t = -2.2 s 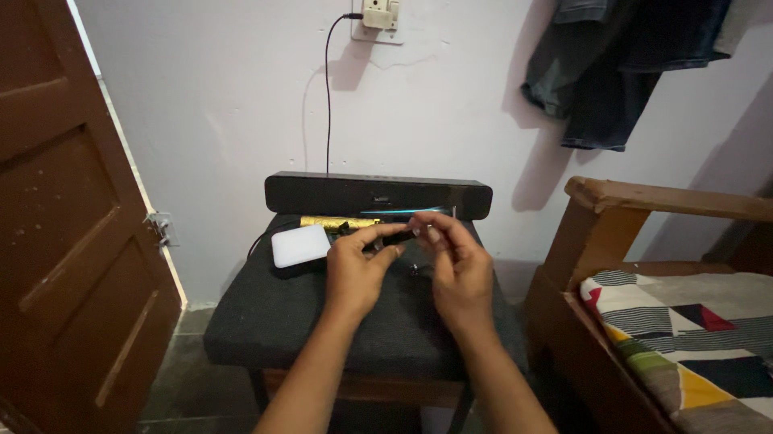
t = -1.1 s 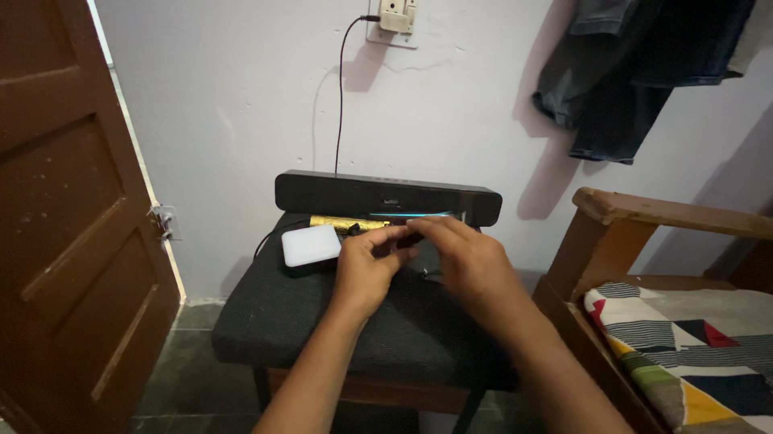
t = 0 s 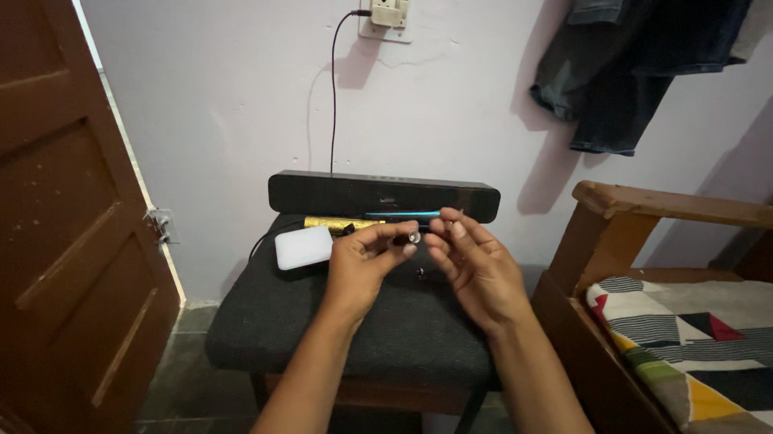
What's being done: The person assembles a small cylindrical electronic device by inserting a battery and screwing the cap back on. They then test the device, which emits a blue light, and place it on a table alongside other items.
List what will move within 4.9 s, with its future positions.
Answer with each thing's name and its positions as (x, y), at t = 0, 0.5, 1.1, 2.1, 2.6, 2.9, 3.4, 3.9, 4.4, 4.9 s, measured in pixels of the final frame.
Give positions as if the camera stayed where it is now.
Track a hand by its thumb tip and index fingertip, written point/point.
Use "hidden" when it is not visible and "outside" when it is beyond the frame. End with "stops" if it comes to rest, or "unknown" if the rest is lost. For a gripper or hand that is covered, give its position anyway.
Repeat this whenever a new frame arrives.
small black cylindrical LED light: (403, 239) (416, 232) (419, 230) (411, 238) (414, 247) (412, 249) (408, 228) stops
left hand: (410, 247)/(412, 226) (412, 239)/(424, 218) (401, 238)/(424, 217) (418, 244)/(425, 227) (411, 247)/(425, 226) (417, 253)/(429, 231) (414, 238)/(418, 219) stops
right hand: (457, 226)/(442, 214) (449, 235)/(435, 229) (443, 236)/(431, 230) (448, 236)/(431, 239) (433, 233)/(421, 236) (432, 237)/(430, 248) (444, 233)/(442, 230) (436, 229)/(436, 215) (437, 230)/(433, 219) (431, 228)/(429, 219)

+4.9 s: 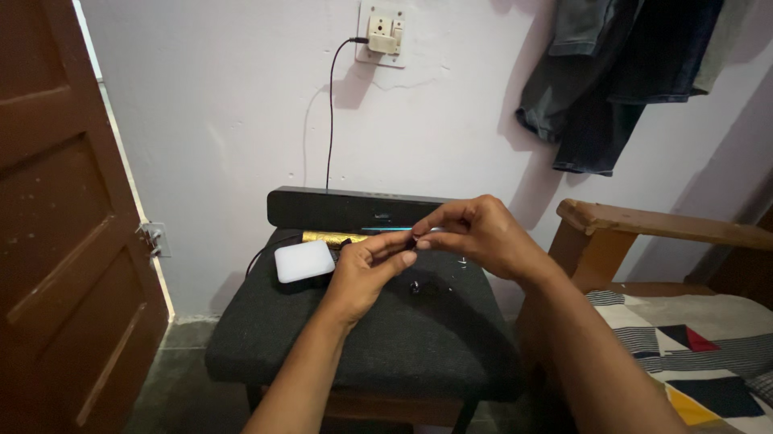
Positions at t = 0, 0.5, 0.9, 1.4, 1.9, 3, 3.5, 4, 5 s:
silver button battery: hidden hidden (414, 249) (416, 254) (427, 247) (414, 243) (426, 249) (435, 253) hidden
right hand: (425, 243)/(423, 236) (446, 232)/(431, 252) (422, 249)/(421, 250) (423, 261)/(420, 269) (431, 255)/(423, 241) (418, 254)/(412, 231) (435, 241)/(428, 237) (446, 237)/(435, 247) (419, 248)/(414, 229)

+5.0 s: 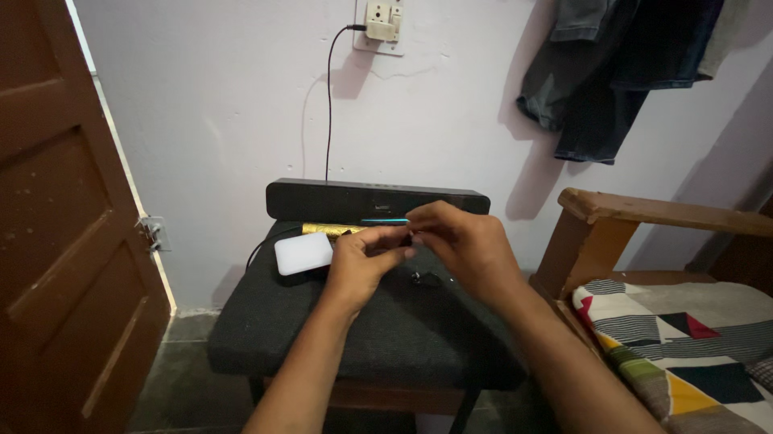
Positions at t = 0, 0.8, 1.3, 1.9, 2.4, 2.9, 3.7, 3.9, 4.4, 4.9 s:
silver screw cap with key ring: (418, 277) (418, 277) (418, 273) (437, 229) (432, 232) (431, 242) (428, 243) stops
right hand: (419, 236)/(414, 217) (421, 249)/(426, 230) (421, 279)/(422, 270) (440, 239)/(439, 225) (438, 239)/(431, 242) (429, 252)/(427, 240) (438, 239)/(429, 239) (437, 238)/(429, 242) (433, 242)/(428, 244) (433, 251)/(428, 242)

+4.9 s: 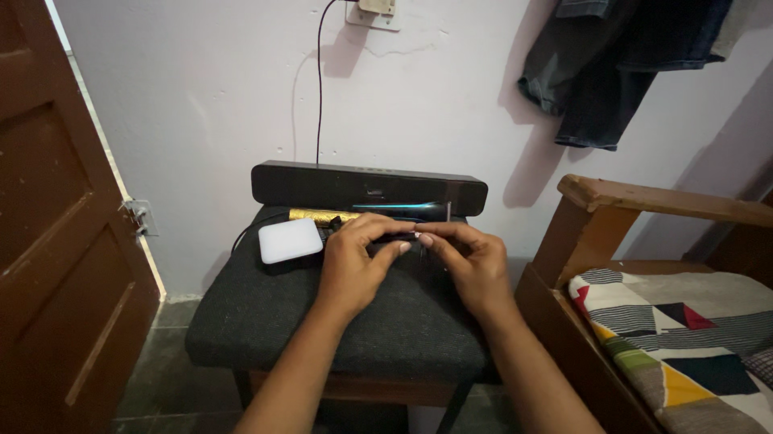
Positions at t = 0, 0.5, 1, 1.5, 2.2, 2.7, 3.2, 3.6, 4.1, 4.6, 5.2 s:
left hand: (407, 246)/(411, 226) (410, 244)/(412, 232) (412, 250)/(419, 236) (412, 240)/(421, 236) (401, 234)/(412, 229) (400, 229)/(408, 230) (405, 234)/(406, 231) (407, 235)/(410, 232) (412, 245)/(413, 237) (412, 254)/(412, 236) (422, 243)/(401, 214)
right hand: (426, 241)/(421, 231) (429, 240)/(423, 233) (435, 232)/(426, 245) (430, 242)/(430, 266) (421, 245)/(422, 212) (423, 243)/(419, 220) (429, 243)/(418, 217) (429, 241)/(427, 230) (425, 242)/(421, 241) (429, 244)/(425, 237) (437, 240)/(431, 235)

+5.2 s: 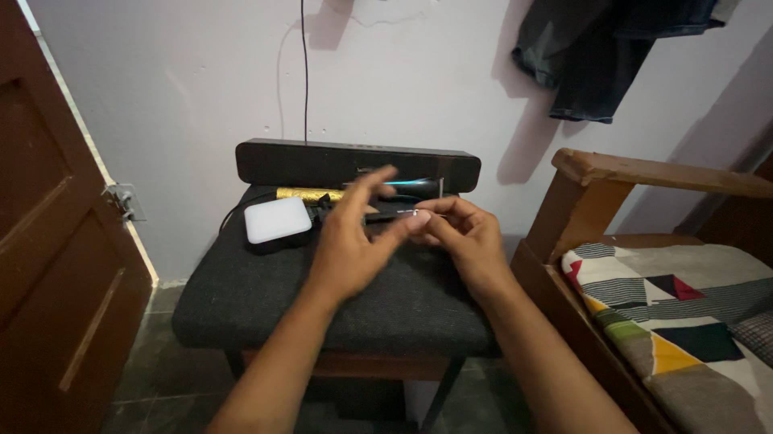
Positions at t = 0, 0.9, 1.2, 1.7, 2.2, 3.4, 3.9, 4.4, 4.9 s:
small black cylindrical LED light: (389, 216) (382, 222) (391, 219) (402, 219) (395, 215) (403, 209) (405, 219) stops
left hand: (410, 216)/(389, 187) (400, 218)/(400, 222) (404, 212)/(394, 204) (394, 203)/(398, 205) (400, 221)/(397, 211) (352, 181)/(388, 172) (295, 171)/(366, 158) (286, 170)/(359, 157) (296, 173)/(362, 161)
right hand: (426, 214)/(420, 209) (423, 215)/(419, 210) (432, 209)/(427, 204) (435, 205)/(430, 212) (434, 208)/(428, 211) (416, 220)/(407, 209) stops

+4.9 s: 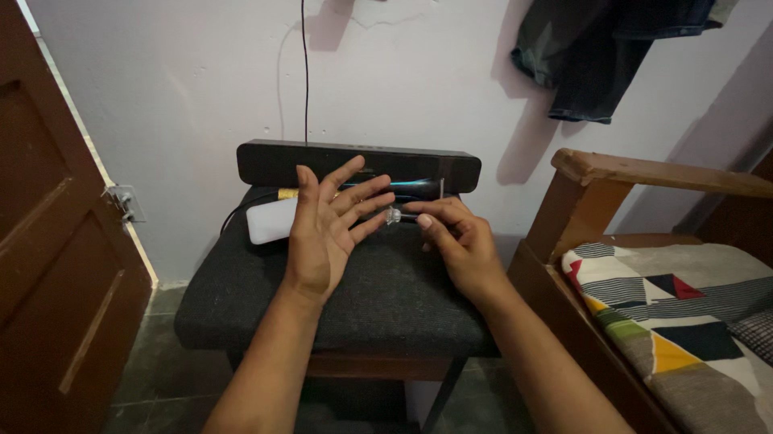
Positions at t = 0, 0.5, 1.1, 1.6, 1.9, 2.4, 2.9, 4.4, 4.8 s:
small black cylindrical LED light: (408, 217) (402, 218) (381, 216) (377, 223) (377, 218) (381, 225) (394, 227) (373, 240) (373, 240)
silver screw cap with key ring: hidden (427, 223) (408, 214) (405, 226) (405, 216) (408, 215) (411, 215) (393, 235) (393, 235)
black and blue hair trimmer: (401, 187) (401, 187) (401, 187) (401, 187) (401, 187) (401, 187) (401, 187) (350, 175) (366, 128)
left hand: (297, 174)/(363, 161) (395, 222)/(397, 209) (395, 212)/(391, 214) (404, 226)/(397, 225) (394, 206)/(387, 220) (407, 228)/(400, 229) (372, 199)/(364, 195) (286, 178)/(308, 166) (278, 149)/(285, 120)
right hand: (421, 218)/(406, 209) (414, 228)/(413, 207) (414, 219)/(413, 218) (414, 223)/(419, 248) (419, 217)/(417, 217) (419, 222)/(417, 241) (423, 209)/(427, 216) (383, 189)/(372, 165) (390, 157)/(381, 126)

